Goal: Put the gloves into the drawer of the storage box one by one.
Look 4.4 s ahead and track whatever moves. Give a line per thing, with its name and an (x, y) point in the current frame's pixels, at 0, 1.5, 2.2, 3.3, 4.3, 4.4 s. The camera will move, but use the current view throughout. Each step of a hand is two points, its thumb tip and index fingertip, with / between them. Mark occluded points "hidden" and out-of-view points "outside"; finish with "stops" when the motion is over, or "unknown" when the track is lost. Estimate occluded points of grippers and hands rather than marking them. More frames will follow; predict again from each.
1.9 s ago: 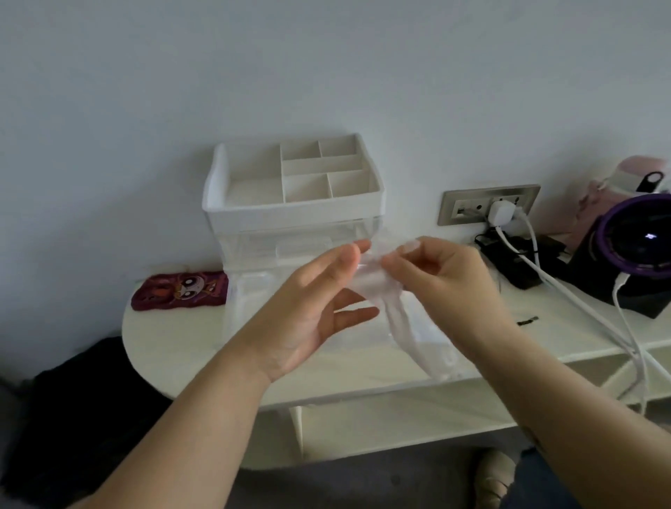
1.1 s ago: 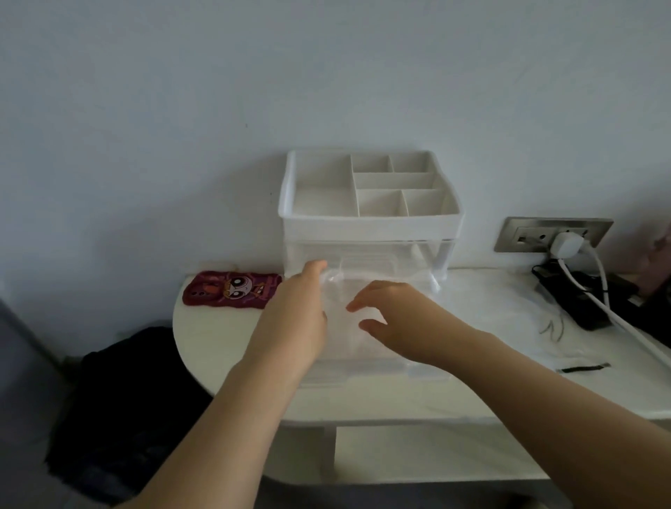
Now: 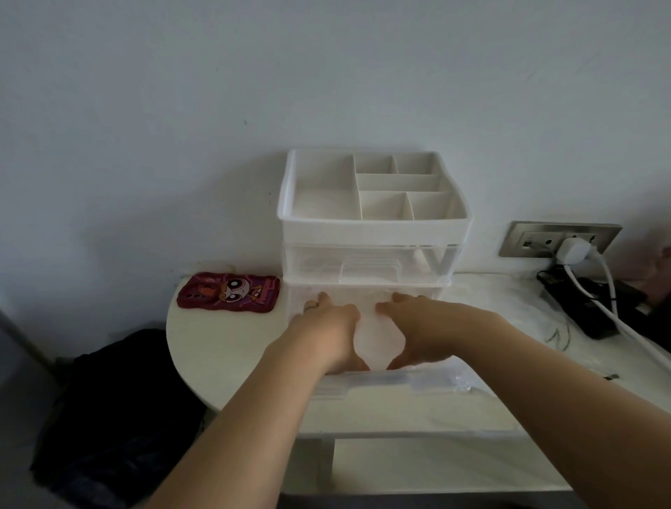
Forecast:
clear plastic glove: (375, 334) (398, 338) (398, 338) hidden hidden hidden
clear plastic glove: hidden (511, 388) (559, 433) (417, 309) (371, 334) (370, 336)
left hand: (367, 367)/(356, 317) (382, 323)/(395, 312) (458, 333)/(461, 322) (343, 298)/(356, 265) (351, 338)/(354, 313) (349, 349)/(343, 326)
right hand: (381, 366)/(371, 309) (508, 356)/(500, 359) (527, 315)/(531, 326) (432, 222)/(436, 214) (377, 336)/(370, 301) (376, 353)/(377, 315)

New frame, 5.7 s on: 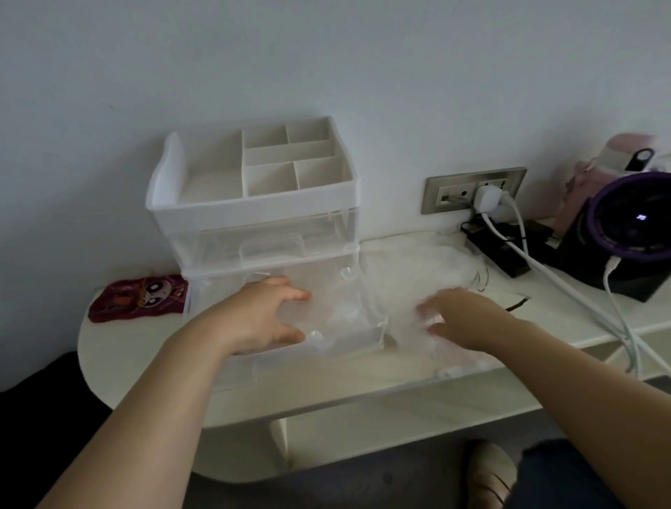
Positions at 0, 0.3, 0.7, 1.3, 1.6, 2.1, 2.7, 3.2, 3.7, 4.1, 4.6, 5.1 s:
clear plastic glove: (430, 331) (428, 336) (424, 287) (261, 312) (273, 311) (289, 313) (297, 315) (315, 308) (315, 308) (315, 308) hidden hidden
clear plastic glove: hidden hidden hidden hidden hidden hidden hidden hidden (423, 334) (432, 346) (420, 307) (260, 295)
left hand: (303, 334)/(313, 288) (293, 312)/(307, 281) (322, 287)/(335, 297) (252, 291)/(230, 244) (206, 291)/(219, 236) (269, 314)/(284, 298) (281, 321)/(273, 292) (271, 311)/(270, 279) (286, 290)/(299, 280) (287, 292)/(300, 284) (336, 286)/(340, 278) (259, 275)/(248, 246)
right hand: (425, 322)/(414, 309) (439, 308)/(436, 319) (424, 249)/(420, 273) (238, 302)/(254, 286) (284, 294)/(283, 285) (291, 286)/(284, 288) (296, 331)/(283, 289) (330, 280)/(322, 277) (420, 335)/(405, 297) (422, 320)/(415, 320) (397, 278)/(393, 302) (240, 300)/(241, 283)

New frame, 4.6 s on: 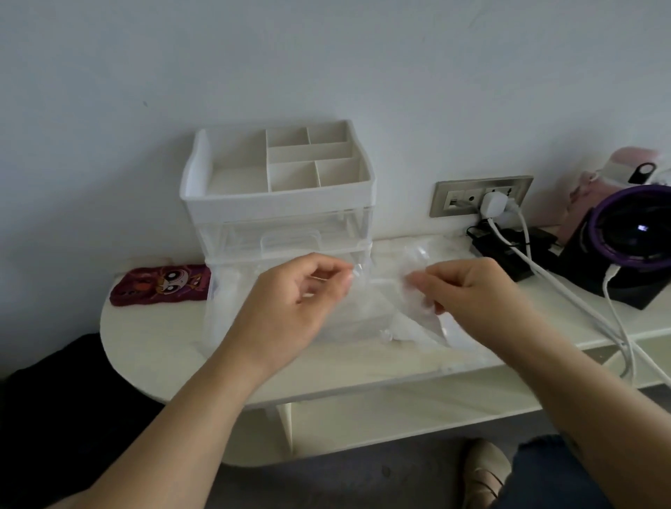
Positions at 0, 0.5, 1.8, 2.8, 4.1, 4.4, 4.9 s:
clear plastic glove: (430, 299) (282, 282) (298, 308) (303, 303) (345, 303) (345, 303) hidden
clear plastic glove: hidden hidden hidden hidden (432, 329) (437, 315) (284, 262)
left hand: (355, 275)/(357, 269) (285, 262)/(270, 238) (291, 322)/(278, 306) (296, 331)/(288, 270) (318, 276)/(330, 272) (330, 277)/(343, 275) (278, 216)/(323, 235)
right hand: (409, 272)/(405, 294) (263, 286)/(262, 271) (312, 308)/(320, 280) (322, 326)/(298, 283) (441, 307)/(440, 316) (437, 295)/(439, 310) (283, 244)/(281, 253)

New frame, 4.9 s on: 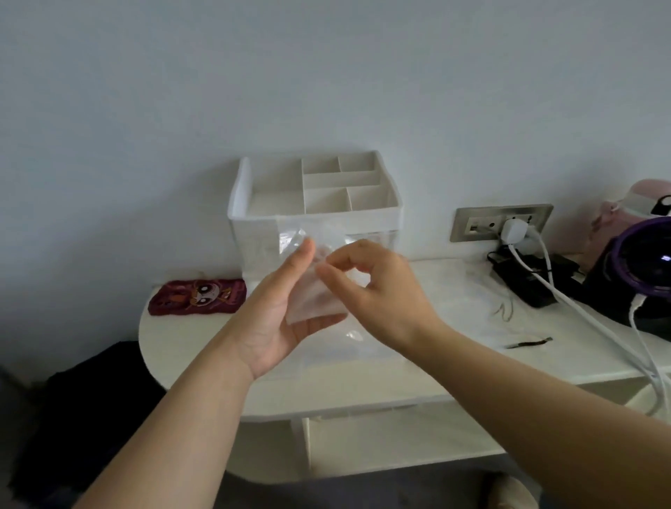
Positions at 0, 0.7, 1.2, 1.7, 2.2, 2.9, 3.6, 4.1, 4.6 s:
clear plastic glove: (320, 278) (312, 316) (306, 319) (329, 322) (333, 325) (359, 319) (359, 319) hidden hidden
clear plastic glove: hidden hidden hidden hidden hidden hidden (446, 347) (458, 313) (327, 286)
left hand: (320, 236)/(356, 255) (273, 291)/(298, 289) (271, 289)/(254, 256) (317, 338)/(316, 297) (319, 347)/(328, 306) (329, 301)/(343, 302) (341, 304)/(355, 303) (369, 286)/(376, 289) (312, 263)/(331, 268)
right hand: (321, 262)/(318, 270) (321, 313)/(307, 294) (315, 321)/(318, 301) (325, 311)/(330, 285) (337, 347)/(328, 311) (462, 338)/(461, 343) (457, 329)/(453, 332) (455, 282)/(458, 294) (324, 284)/(310, 282)

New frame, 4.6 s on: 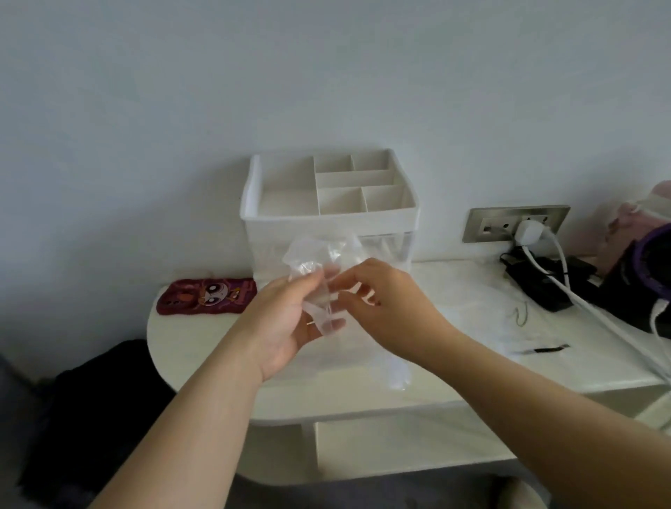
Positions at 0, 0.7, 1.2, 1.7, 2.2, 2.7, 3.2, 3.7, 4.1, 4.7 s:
clear plastic glove: (341, 289) (338, 327) (347, 328) (367, 316) (367, 316) (367, 316) hidden hidden hidden hidden
clear plastic glove: hidden hidden hidden hidden (467, 344) (474, 358) (421, 274) (311, 300) (310, 301) (304, 280)
left hand: (328, 266)/(346, 270) (321, 310)/(332, 288) (330, 350)/(334, 300) (337, 311)/(345, 296) (357, 301)/(367, 294) (356, 297)/(367, 290) (360, 232)/(376, 248) (291, 270)/(310, 277) (278, 281)/(273, 257) (300, 259)/(308, 239)
right hand: (340, 287)/(325, 285) (336, 318)/(318, 294) (362, 344)/(343, 305) (413, 289)/(421, 299) (470, 346)/(445, 336) (474, 332)/(470, 340) (432, 231)/(435, 249) (335, 282)/(328, 285) (342, 334)/(335, 297) (315, 282)/(330, 222)

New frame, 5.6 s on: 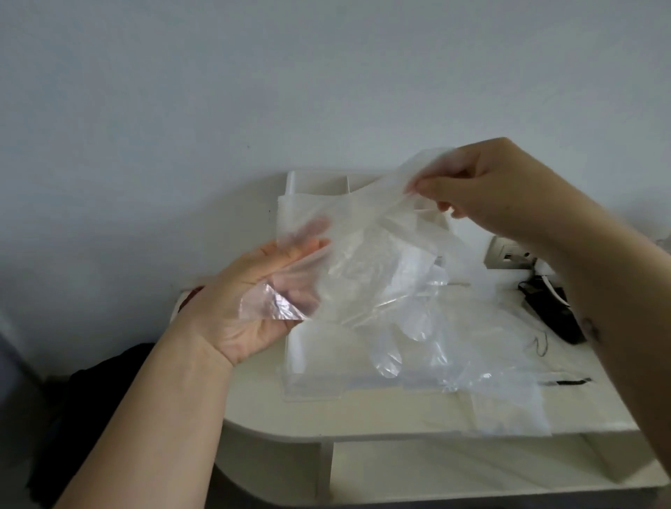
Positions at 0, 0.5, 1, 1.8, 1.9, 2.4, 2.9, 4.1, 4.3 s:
clear plastic glove: (367, 262) (368, 316) (344, 331) (350, 333) (349, 335) (362, 341) (368, 344) (414, 341) (414, 341)
left hand: (322, 249)/(334, 221) (313, 301)/(317, 289) (315, 303)/(313, 279) (294, 308)/(301, 288) (299, 307)/(302, 289) (359, 347)/(359, 323) (347, 371)/(348, 319) (390, 330)/(399, 321) (389, 328)/(399, 321)
right hand: (416, 179)/(403, 192) (380, 251)/(371, 248) (355, 340)/(339, 316) (372, 341)/(375, 339) (368, 349)/(377, 342) (370, 313)/(358, 298) (375, 371)/(366, 320) (487, 382)/(486, 371) (489, 370)/(488, 373)

